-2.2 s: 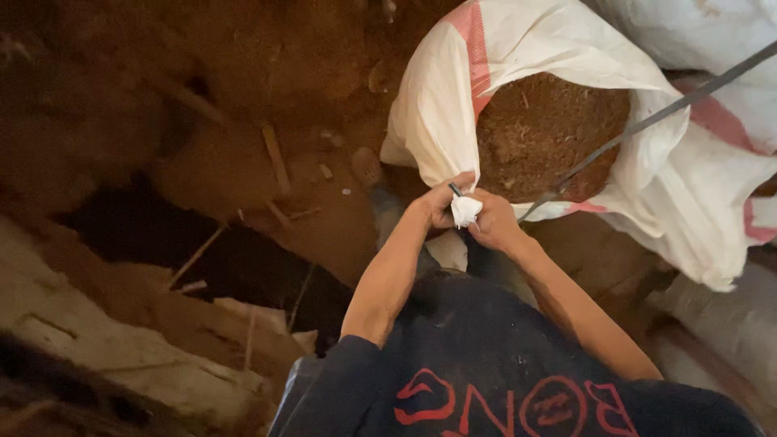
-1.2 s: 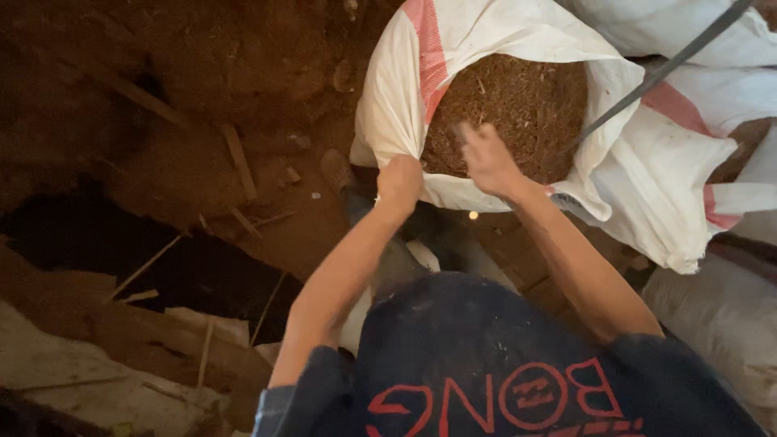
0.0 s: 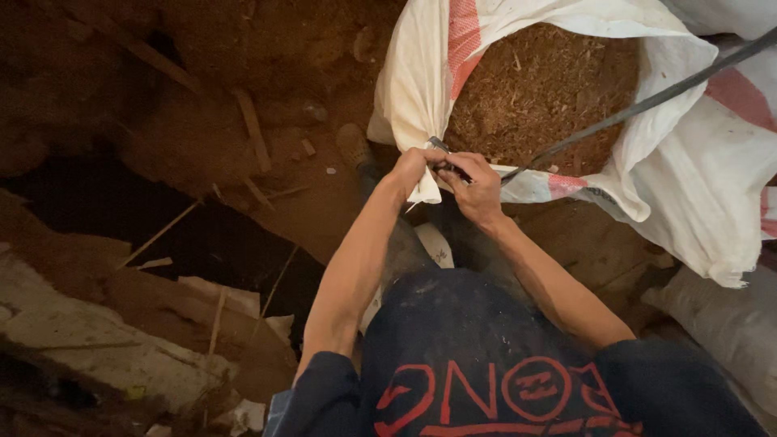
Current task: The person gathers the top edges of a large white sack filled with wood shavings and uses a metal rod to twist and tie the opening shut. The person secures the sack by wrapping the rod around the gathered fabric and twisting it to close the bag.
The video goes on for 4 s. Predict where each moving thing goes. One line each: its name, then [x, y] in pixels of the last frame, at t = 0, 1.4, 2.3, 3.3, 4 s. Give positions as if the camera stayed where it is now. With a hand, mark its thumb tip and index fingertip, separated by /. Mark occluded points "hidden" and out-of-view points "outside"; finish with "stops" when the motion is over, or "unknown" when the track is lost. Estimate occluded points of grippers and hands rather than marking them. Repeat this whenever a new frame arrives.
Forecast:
white sack of wood shavings with red stripes: [534, 91] [522, 82] [533, 84] [528, 88] [510, 88]
long thin dark grey tying strap: [625, 114] [621, 96] [642, 97] [625, 83] [589, 48]
left hand: [440, 153]/[444, 158] [442, 150]/[439, 138] [459, 171]/[449, 141] [405, 128]/[388, 133] [436, 129]/[437, 132]
right hand: [443, 173]/[449, 157] [471, 123]/[471, 130] [463, 149]/[453, 150] [484, 183]/[492, 191] [452, 177]/[464, 200]

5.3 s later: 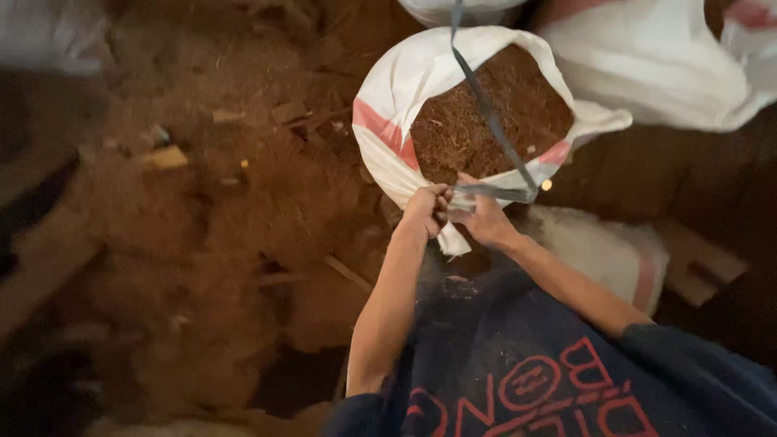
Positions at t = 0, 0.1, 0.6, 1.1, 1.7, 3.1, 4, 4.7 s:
white sack of wood shavings with red stripes: [467, 121] [479, 119] [475, 123] [471, 123] [461, 131] [474, 115] [471, 114] [485, 122]
long thin dark grey tying strap: [489, 113] [504, 111] [556, 106] [561, 115] [515, 99] [495, 92] [492, 110] [565, 100]
left hand: [438, 185]/[441, 189] [448, 185]/[447, 190] [491, 199]/[474, 181] [497, 209]/[467, 197] [485, 194]/[467, 219] [495, 187]/[487, 183] [478, 183]/[472, 183] [440, 149]/[434, 152]
right hand: [447, 210]/[454, 192] [450, 194]/[448, 177] [570, 183]/[551, 186] [587, 202]/[572, 198] [506, 200]/[506, 204] [494, 197]/[485, 191] [483, 198]/[476, 202] [480, 149]/[476, 159]

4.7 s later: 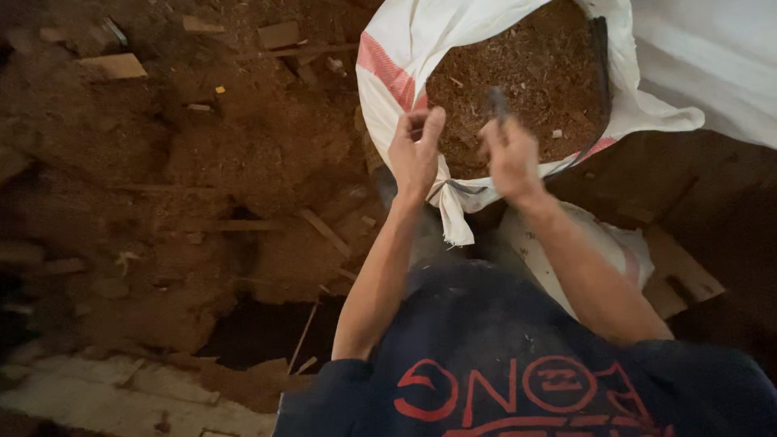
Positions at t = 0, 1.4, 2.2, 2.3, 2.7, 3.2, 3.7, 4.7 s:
white sack of wood shavings with red stripes: [500, 91] [508, 87] [511, 84] [508, 88] [508, 77] [514, 82] [514, 81] [506, 77]
long thin dark grey tying strap: [602, 79] [575, 10] [500, 33] [502, 34] [504, 29] [502, 41] [503, 36] [491, 36]
left hand: [441, 117]/[434, 120] [479, 140]/[433, 121] [445, 150]/[442, 149] [441, 152]/[440, 153] [440, 156]/[443, 149] [440, 156]/[445, 151] [433, 165]/[440, 159] [473, 161]/[470, 144]
right hand: [489, 124]/[481, 135] outside [507, 123]/[488, 134] [504, 129]/[486, 141] [495, 136]/[482, 129] [476, 144]/[475, 152] [471, 146]/[473, 145] [471, 142]/[461, 139]

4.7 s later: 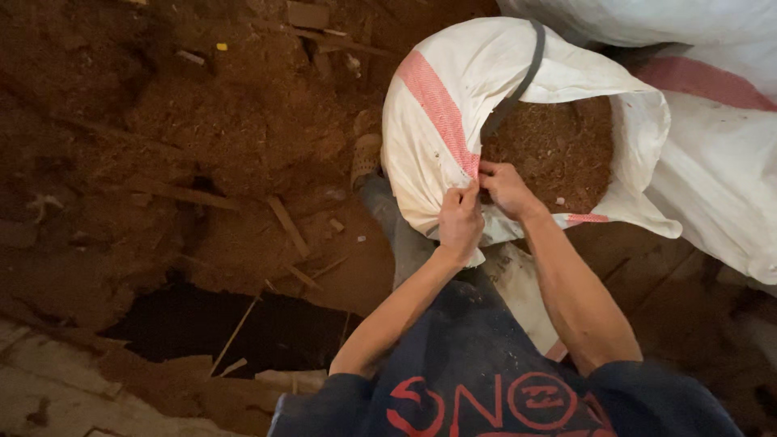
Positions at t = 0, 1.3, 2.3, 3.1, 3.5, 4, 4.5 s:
white sack of wood shavings with red stripes: [522, 131] [525, 127] [525, 131] [524, 134] [516, 129] [535, 133] [571, 140]
long thin dark grey tying strap: [520, 91] [518, 89] [513, 92] [524, 80] [513, 75] [533, 110] [543, 41]
left hand: [475, 196]/[478, 180] [474, 206]/[477, 191] [446, 176]/[445, 171] [463, 159]/[455, 125] [435, 166]/[427, 177] [521, 47]/[533, 60] [547, 173]/[539, 167]
right hand: [475, 177]/[466, 172] [467, 185]/[456, 185] [469, 170]/[467, 174] [471, 167]/[465, 169] [470, 166]/[466, 170] [482, 177]/[480, 161] [563, 92]/[550, 111]

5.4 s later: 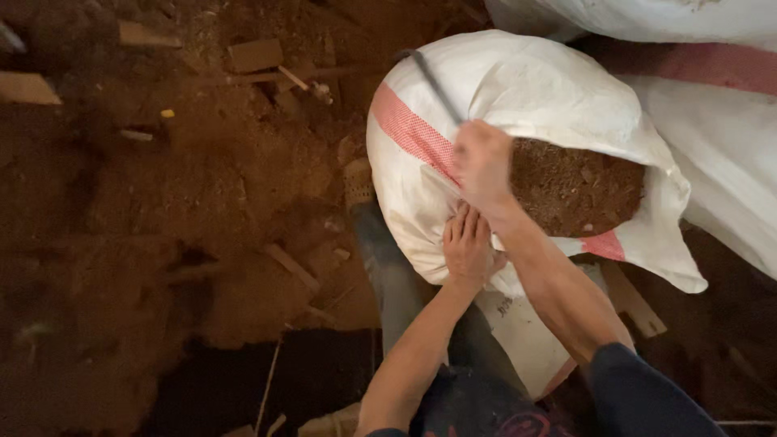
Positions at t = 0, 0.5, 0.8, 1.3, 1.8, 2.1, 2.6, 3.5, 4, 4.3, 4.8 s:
white sack of wood shavings with red stripes: [522, 160] [539, 166] [551, 165] [573, 183] [522, 172] [522, 164] [516, 159] [522, 165] [543, 164] [543, 165] [552, 161]
long thin dark grey tying strap: [444, 100] [528, 148] [563, 161] [634, 196] [667, 251] [668, 249] [655, 282] [559, 239] [471, 243] [508, 274] [567, 208]
left hand: [513, 244]/[484, 207] [502, 231]/[489, 205] [503, 224]/[498, 200] [529, 242]/[522, 217] [554, 209]/[547, 206] [553, 225]/[529, 224] [552, 233]/[537, 234] [542, 230]/[521, 230] [556, 245]/[546, 240] [564, 221]/[559, 222] [564, 192]/[562, 185]
right hand: [459, 132]/[455, 156] [568, 202]/[567, 227] [614, 258]/[615, 278] [677, 277]/[658, 289] [690, 313]/[679, 312] [665, 311]/[659, 310] [643, 287]/[633, 290] [541, 239]/[533, 235] [563, 231]/[553, 232] [561, 233]/[554, 228] [587, 239]/[587, 231]

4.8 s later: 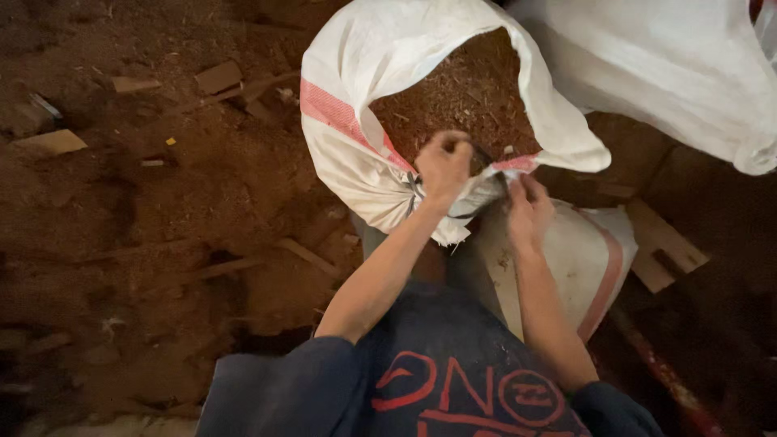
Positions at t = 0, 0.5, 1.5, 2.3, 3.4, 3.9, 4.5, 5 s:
white sack of wood shavings with red stripes: [437, 115] [423, 92] [407, 105] [424, 134] [419, 138] [418, 118] [416, 106] [410, 106]
long thin dark grey tying strap: [480, 158] [480, 97] [338, 10] [426, 145] [430, 11] [419, 51] [426, 37] [425, 42]
left hand: [462, 142]/[463, 136] [427, 112]/[403, 88] [423, 167]/[403, 144] [471, 165]/[472, 146] [435, 113]/[436, 116] [399, 111]/[380, 110] [384, 118]/[361, 116] [381, 110]/[385, 108]
right hand: [513, 184]/[517, 178] [491, 114]/[484, 125] [333, 17]/[323, 32] [434, 158]/[420, 160] [455, 91]/[445, 72] [418, 106]/[410, 111] [422, 111]/[413, 113] [395, 115]/[395, 115]

